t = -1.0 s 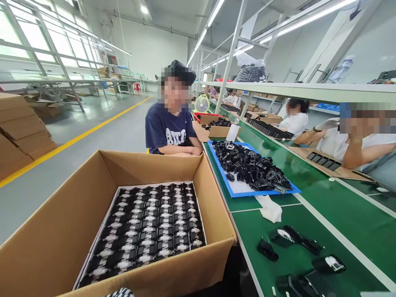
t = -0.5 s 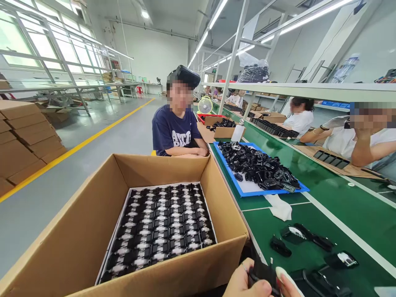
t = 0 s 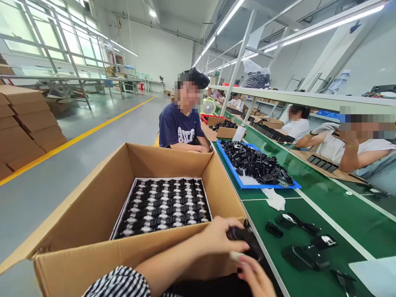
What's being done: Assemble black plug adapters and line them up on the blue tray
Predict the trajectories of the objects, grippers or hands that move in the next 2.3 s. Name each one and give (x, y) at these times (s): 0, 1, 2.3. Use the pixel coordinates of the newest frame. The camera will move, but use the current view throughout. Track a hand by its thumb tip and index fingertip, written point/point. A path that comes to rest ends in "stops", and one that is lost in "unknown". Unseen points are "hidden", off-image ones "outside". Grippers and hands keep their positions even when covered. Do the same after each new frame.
black two-pin plug adapter: (245, 240) (275, 233) (275, 212)
left hand: (244, 239)/(244, 231) (286, 244)/(289, 233) (284, 224)/(277, 211)
right hand: (227, 263)/(220, 263) (283, 236)/(276, 221) (283, 212)/(283, 206)

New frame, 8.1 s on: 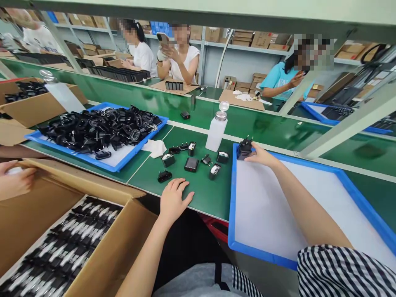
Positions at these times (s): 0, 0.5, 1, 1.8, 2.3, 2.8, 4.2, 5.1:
black adapter body with white insides: hidden hidden hidden (211, 173) (208, 180) (226, 179) (201, 180) (174, 186)
black two-pin adapter cap: hidden hidden hidden (212, 158) (208, 162) (225, 162) (196, 164) (174, 182)
left hand: (191, 191)/(188, 182) (190, 191)/(188, 183) (189, 191)/(188, 185) (199, 166)/(207, 157) (200, 172)/(209, 166) (221, 172)/(226, 165) (194, 161)/(203, 166) (187, 184)/(184, 177)
right hand: (243, 158)/(242, 144) (238, 157)/(243, 145) (245, 158)/(247, 150) (207, 194)/(210, 168) (206, 186)/(217, 181) (235, 187)/(234, 176) (238, 141)/(242, 121) (172, 179)/(168, 181)

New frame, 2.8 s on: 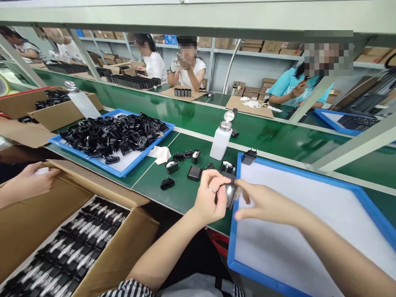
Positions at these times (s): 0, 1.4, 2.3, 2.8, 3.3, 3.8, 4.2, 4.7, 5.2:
black adapter body with white insides: (228, 193) (202, 192) (176, 195) (173, 197) (175, 200) (177, 202) (179, 200) (176, 198) (162, 202)
black two-pin adapter cap: (228, 175) (198, 175) (176, 191) (174, 194) (176, 197) (178, 199) (180, 196) (186, 179) (183, 184)
left hand: (223, 186)/(228, 179) (196, 173)/(206, 177) (189, 194)/(186, 186) (190, 198)/(186, 191) (192, 203)/(180, 199) (195, 206)/(182, 199) (195, 209)/(183, 196) (188, 205)/(179, 192) (162, 195)/(163, 191)
right hand: (237, 202)/(237, 189) (242, 153)/(248, 132) (174, 189)/(170, 190) (171, 186)/(168, 193) (173, 189)/(168, 195) (176, 189)/(172, 194) (178, 188)/(174, 193) (182, 174)/(181, 174) (182, 169)/(180, 174)

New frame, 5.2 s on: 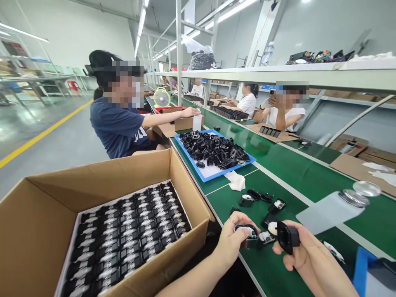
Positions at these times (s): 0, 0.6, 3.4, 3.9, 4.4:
black adapter body with white insides: (247, 234) (238, 229) hidden hidden hidden
black two-pin adapter cap: (287, 237) (262, 227) hidden hidden hidden
left hand: (251, 227)/(249, 223) (247, 241)/(243, 215) unknown
right hand: (298, 222)/(281, 222) (259, 226)/(255, 220) unknown

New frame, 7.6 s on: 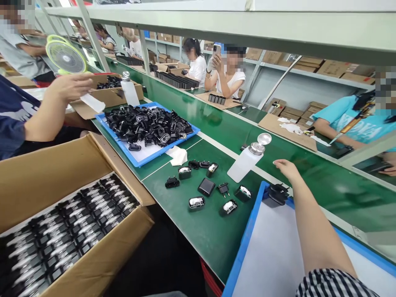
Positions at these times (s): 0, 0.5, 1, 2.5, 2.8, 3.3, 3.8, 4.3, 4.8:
black adapter body with white insides: (196, 203) (196, 203) (196, 203) (185, 196) (182, 197) (186, 193) (184, 190) (186, 190) (190, 186)
black adapter end cap: (172, 182) (172, 182) (172, 182) (172, 182) (170, 183) (179, 173) (176, 188) (177, 190) (180, 188)
black plug adapter: hidden hidden (266, 158) (275, 195) stops
right hand: (274, 163)/(274, 163) (268, 163)/(269, 161) (263, 162)/(265, 153) (180, 179)/(179, 182) (170, 186)/(172, 180) (173, 180)/(173, 172) (172, 191)/(171, 185) (178, 193)/(173, 184) (181, 195)/(178, 189)

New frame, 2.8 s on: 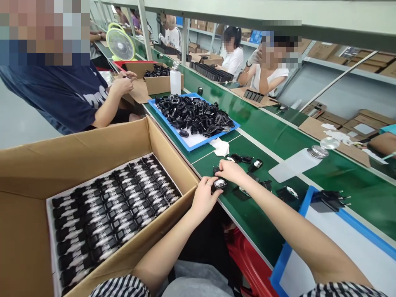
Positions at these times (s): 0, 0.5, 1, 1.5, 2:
black adapter body with white insides: (218, 185) (223, 182) (220, 179) (223, 180) (227, 177)
black adapter end cap: (216, 170) (234, 162) (229, 175) stops
right hand: (216, 172)/(218, 168) (228, 167)/(226, 160) (226, 177)/(223, 171) (229, 180)/(224, 171) (230, 182)/(227, 176)

